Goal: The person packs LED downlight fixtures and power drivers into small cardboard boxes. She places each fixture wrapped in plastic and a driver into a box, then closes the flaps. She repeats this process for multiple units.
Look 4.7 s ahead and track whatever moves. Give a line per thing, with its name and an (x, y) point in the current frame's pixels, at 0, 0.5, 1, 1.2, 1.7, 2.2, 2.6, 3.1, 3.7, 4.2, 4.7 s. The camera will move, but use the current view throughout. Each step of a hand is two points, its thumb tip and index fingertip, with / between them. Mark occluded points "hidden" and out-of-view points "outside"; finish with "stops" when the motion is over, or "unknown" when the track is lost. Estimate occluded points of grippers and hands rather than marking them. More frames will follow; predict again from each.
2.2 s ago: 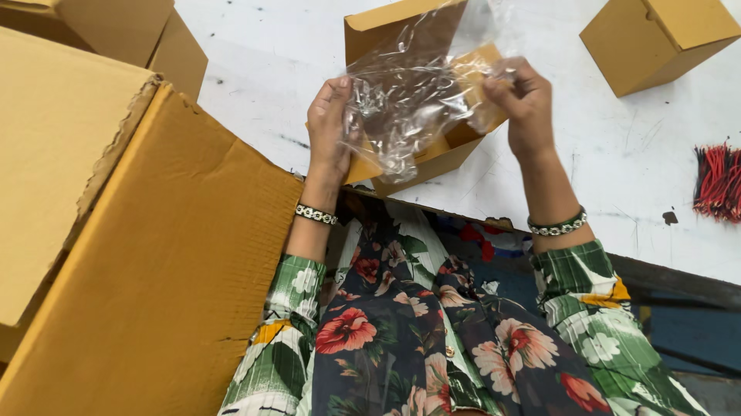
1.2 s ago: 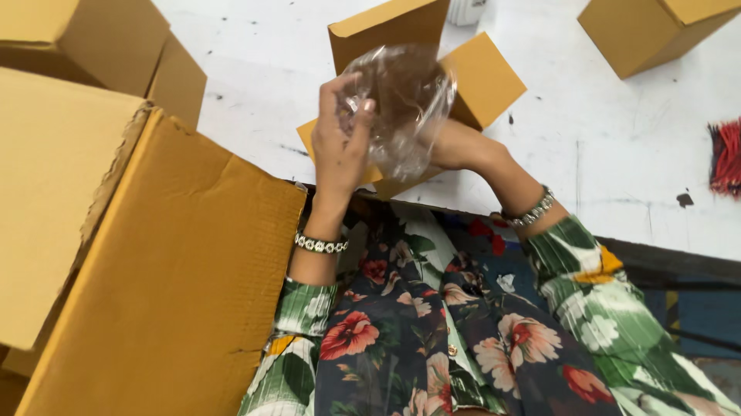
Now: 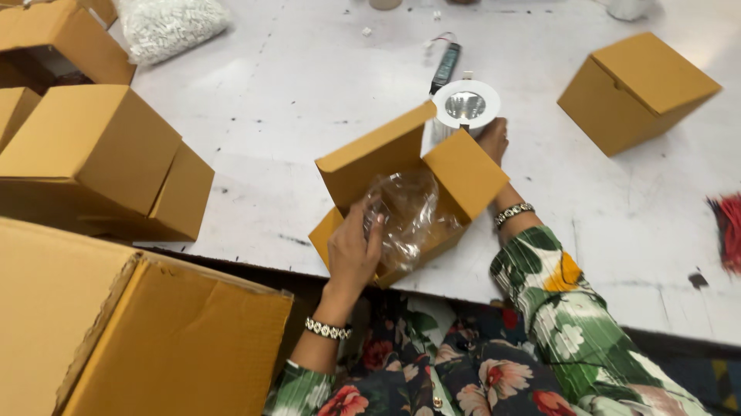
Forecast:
clear plastic bag: (405, 217) (368, 192) (391, 205) (414, 197) (366, 202) (349, 207) (357, 204) (354, 206) (370, 204) (439, 179) (445, 187)
white LED downlight fixture: (464, 113) (680, 113) (510, 349) (431, 290) (433, 288) (432, 279) (436, 284) (431, 282) (436, 277) (445, 254) (462, 252)
black power driver: (446, 67) (517, 202) hidden hidden hidden hidden hidden hidden hidden hidden hidden
left hand: (378, 216)/(373, 196) (324, 188)/(338, 186) (362, 187)/(358, 175) (385, 216)/(391, 198) (434, 277)/(453, 261) (425, 283)/(433, 271) (440, 275)/(445, 267) (419, 267)/(423, 261) (436, 289)/(452, 281) (429, 293)/(440, 290) (418, 269)/(424, 263)
right hand: (457, 132)/(490, 120) (666, 156)/(651, 109) (478, 319)/(476, 238) (452, 339)/(459, 263) (411, 323)/(444, 261) (416, 311)/(445, 253) (410, 314)/(439, 256) (417, 312)/(438, 251) (457, 297)/(443, 261) (476, 280)/(460, 244) (493, 272)/(469, 240)

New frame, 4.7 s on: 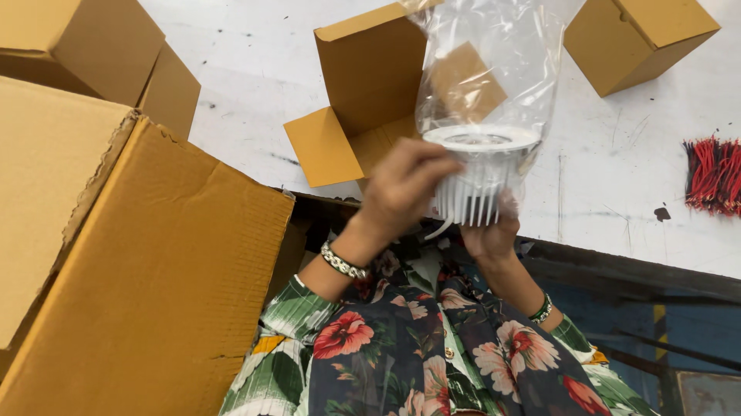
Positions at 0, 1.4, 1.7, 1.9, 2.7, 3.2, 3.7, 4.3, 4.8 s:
clear plastic bag: (489, 81) (491, 132) (532, 132) (509, 101) (411, 134) stops
white LED downlight fixture: (478, 171) (476, 140) (540, 111) (505, 86) (409, 137) stops
small open cardboard box: (382, 121) (382, 121) (382, 121) (382, 121) (405, 141) stops
small dark candy packet: hidden hidden hidden hidden (535, 207) (535, 207) (532, 225) (413, 259) (408, 245)
left hand: (442, 174)/(452, 165) (544, 242)/(557, 243) (453, 239)/(465, 225) (396, 190)/(389, 164) (381, 183)/(381, 173) (383, 180)/(381, 169) (381, 184)/(384, 173) (410, 251)/(405, 233) (402, 236)/(406, 234)
right hand: (506, 193)/(482, 165) (527, 189)/(511, 141) (512, 156)/(574, 95) (471, 139)/(539, 48) (500, 205)/(506, 181) (548, 212)/(556, 194) (522, 233)/(525, 218) (416, 256)/(412, 254) (424, 239)/(418, 238)

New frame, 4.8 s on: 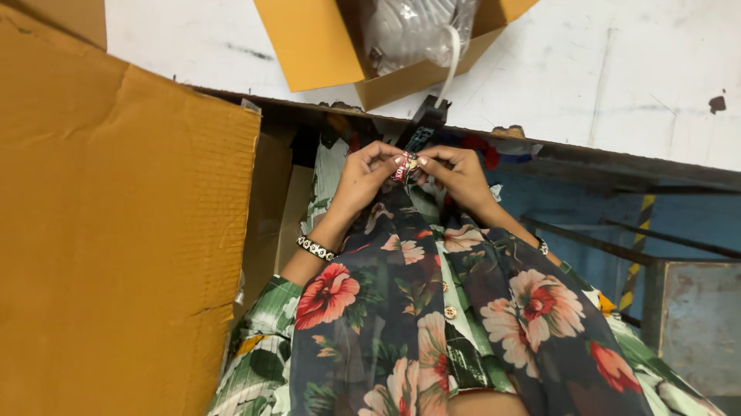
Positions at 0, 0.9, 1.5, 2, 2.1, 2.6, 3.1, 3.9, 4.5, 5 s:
small dark candy packet: (405, 166) (400, 187) (390, 181) (386, 166) (383, 167) (384, 170) (390, 160) (402, 169) (401, 166) (401, 174)
left hand: (399, 157)/(403, 154) (403, 178)/(404, 180) (391, 166)/(390, 172) (377, 145)/(381, 152) (374, 143)/(378, 149) (370, 139)/(376, 144) (375, 137)/(381, 141) (385, 148)/(391, 151) (388, 167)/(392, 156) (388, 177)/(395, 170)
right hand: (425, 160)/(417, 159) (411, 189)/(419, 184) (395, 191)/(407, 189) (388, 183)/(400, 184) (385, 184)/(395, 184) (385, 193)/(387, 189) (404, 177)/(405, 174) (406, 168)/(405, 166) (405, 169)/(407, 164) (407, 176)/(409, 175)

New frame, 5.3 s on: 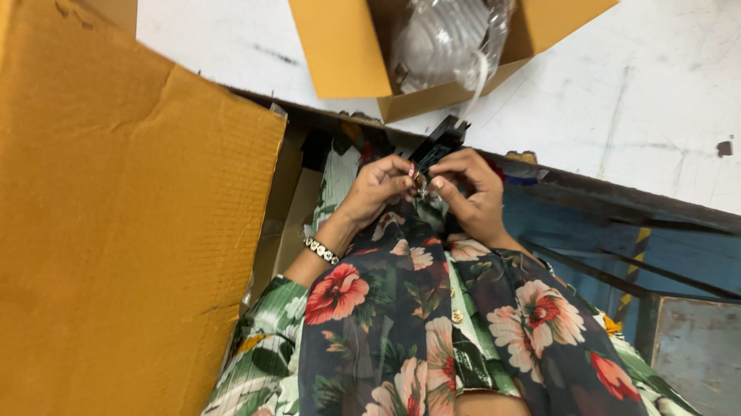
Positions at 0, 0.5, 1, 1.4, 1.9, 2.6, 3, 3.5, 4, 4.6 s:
small dark candy packet: (418, 177) (423, 186) (432, 190) (450, 190) (547, 332) hidden hidden hidden hidden hidden
left hand: (407, 181)/(411, 174) (410, 186)/(413, 177) (419, 196)/(422, 177) (422, 194)/(431, 184) (492, 337)/(519, 325) (464, 379)/(485, 378) (467, 376)/(496, 367) (460, 377)/(490, 405) (439, 375)/(477, 394) (441, 399)/outside
right hand: (435, 183)/(435, 175) (425, 201)/(437, 181) (433, 196)/(439, 183) (455, 192)/(461, 178) (565, 330)/(571, 298) (613, 398)/(622, 409) (619, 387)/(599, 403) (614, 415)/outside (573, 371)/(613, 410) (599, 414)/(604, 412)

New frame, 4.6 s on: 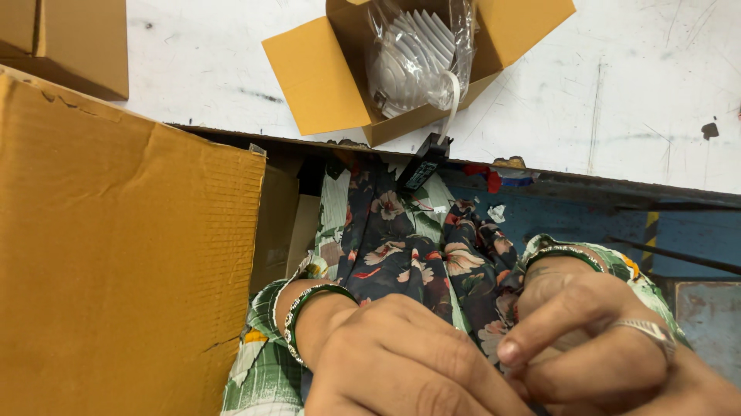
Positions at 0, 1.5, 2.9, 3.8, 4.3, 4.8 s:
black power driver: (424, 163) (424, 163) (424, 163) (417, 175) (371, 179) (437, 187)
left hand: (421, 413)/outside (316, 197)/(316, 191) (348, 198)/(343, 184) (424, 203)/(406, 175) (362, 201)/(339, 174) (409, 231)/(403, 177)
right hand: (593, 412)/(599, 408) (388, 250)/(383, 231) (388, 241)/(375, 231) (437, 184)/(440, 164) (434, 186)/(450, 160) (444, 179)/(465, 145)

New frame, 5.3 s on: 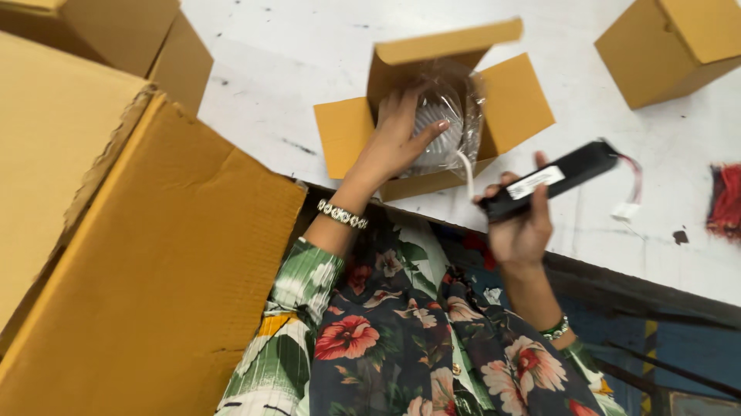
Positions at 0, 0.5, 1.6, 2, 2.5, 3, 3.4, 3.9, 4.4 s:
clear plastic bag: (442, 121) (455, 147) (459, 145) (451, 144) (451, 144) (451, 144) (421, 150) (454, 148) (454, 148)
white LED downlight fixture: (435, 129) (452, 149) (451, 137) (445, 146) stops
black power driver: (548, 180) (508, 162) (431, 96) (435, 99) (442, 106) (432, 109) (432, 109) (432, 109) hidden
small open cardboard box: (431, 127) (437, 134) (442, 129) (442, 132) (439, 136) (439, 135) (443, 134) (465, 129) (470, 130)
left hand: (446, 127)/(426, 79) (466, 141)/(477, 110) (452, 148)/(465, 128) (429, 116)/(397, 63) (410, 133)/(403, 95) (386, 119)/(373, 93) (340, 138)/(350, 117) (408, 144)/(383, 113) (448, 193)/(436, 143)
right hand: (547, 185)/(538, 152) (484, 194)/(492, 151) (450, 106)/(440, 85) (462, 113)/(452, 91) (484, 125)/(473, 110) (491, 129)/(487, 119) (411, 155)/(412, 125) (427, 168)/(442, 84) (438, 150)/(453, 77)

